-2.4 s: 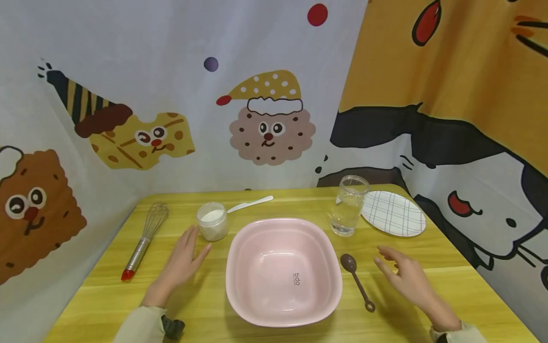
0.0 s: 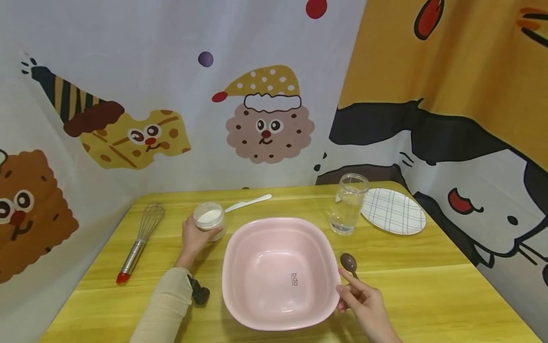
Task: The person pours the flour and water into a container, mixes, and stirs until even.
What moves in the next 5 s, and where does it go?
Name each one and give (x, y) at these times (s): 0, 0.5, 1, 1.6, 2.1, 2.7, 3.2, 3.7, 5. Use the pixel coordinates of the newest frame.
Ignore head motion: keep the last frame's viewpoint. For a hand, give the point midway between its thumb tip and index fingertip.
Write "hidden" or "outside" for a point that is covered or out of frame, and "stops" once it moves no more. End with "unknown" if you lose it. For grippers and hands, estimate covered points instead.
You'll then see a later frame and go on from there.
small clear jar of flour: (210, 220) (210, 223) (216, 210) (247, 227) (255, 229) (257, 231) (259, 233) (258, 237) (254, 230)
left hand: (209, 221) (209, 224) (215, 214) (243, 227) (252, 231) (254, 230) (257, 232) (256, 237) (251, 230)

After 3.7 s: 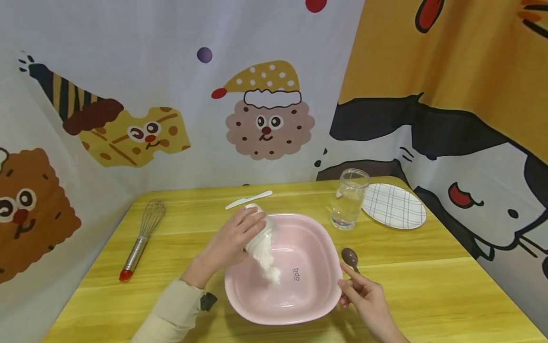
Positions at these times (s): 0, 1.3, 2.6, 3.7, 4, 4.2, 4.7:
small clear jar of flour: (259, 233) (256, 226) (212, 217) stops
left hand: (257, 234) (252, 226) (211, 216) (212, 219) (209, 220) (199, 222) (226, 228)

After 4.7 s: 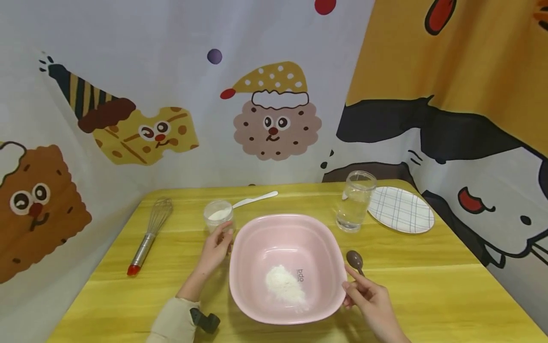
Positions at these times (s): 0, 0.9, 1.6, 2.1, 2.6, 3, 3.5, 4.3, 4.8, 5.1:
tall clear water glass: (355, 201) (355, 201) (355, 201) (354, 202) (354, 205) (357, 202) (350, 203) (329, 210) (327, 219) (324, 223)
left hand: (232, 227) (243, 227) stops
right hand: (346, 277) (374, 229) (360, 202) (357, 199) (357, 203) (359, 202) (351, 203) (335, 215) (334, 223) (333, 226)

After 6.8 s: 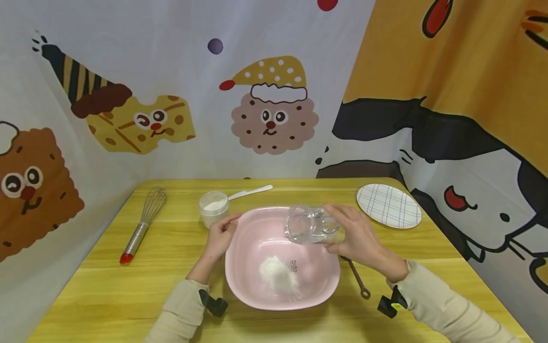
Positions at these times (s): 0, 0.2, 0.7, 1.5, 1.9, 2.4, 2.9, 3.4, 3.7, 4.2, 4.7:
tall clear water glass: (313, 226) (312, 226) (313, 227) (315, 229) (316, 229) (317, 228) (326, 219) (341, 210) (351, 203) (357, 198) (355, 199)
right hand: (326, 229) (324, 229) (325, 230) (327, 232) (327, 232) (329, 231) (334, 225) (342, 212) (351, 205) (358, 197) (358, 196)

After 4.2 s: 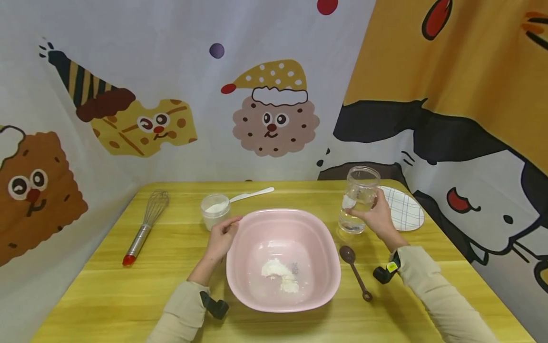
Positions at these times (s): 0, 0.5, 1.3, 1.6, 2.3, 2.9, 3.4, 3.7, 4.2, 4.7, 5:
brown spoon: (356, 272) (356, 272) (356, 272) (356, 272) (356, 272) (356, 272) (362, 261) (363, 246) (310, 247) (289, 268) (305, 256)
right hand: (359, 199) (359, 198) (356, 198) (360, 199) (366, 290) (369, 295) (373, 274) (376, 257) (322, 250) (299, 268) (311, 257)

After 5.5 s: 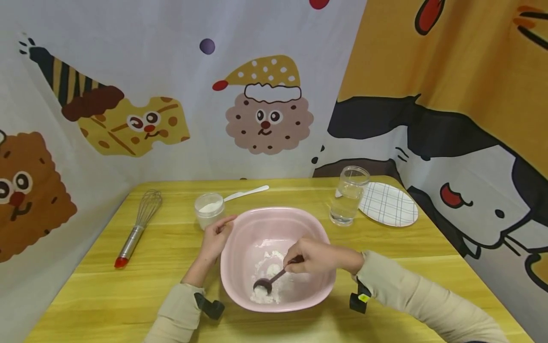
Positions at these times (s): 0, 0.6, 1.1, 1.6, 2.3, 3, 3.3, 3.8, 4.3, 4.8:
brown spoon: (279, 274) (301, 240) (276, 272) (293, 254) (293, 275) (285, 243) (287, 277) (291, 246) (299, 250) (297, 273)
right hand: (289, 272) (308, 242) (285, 270) (301, 256) (302, 274) (291, 247) (296, 272) (299, 245) (306, 247) (307, 265)

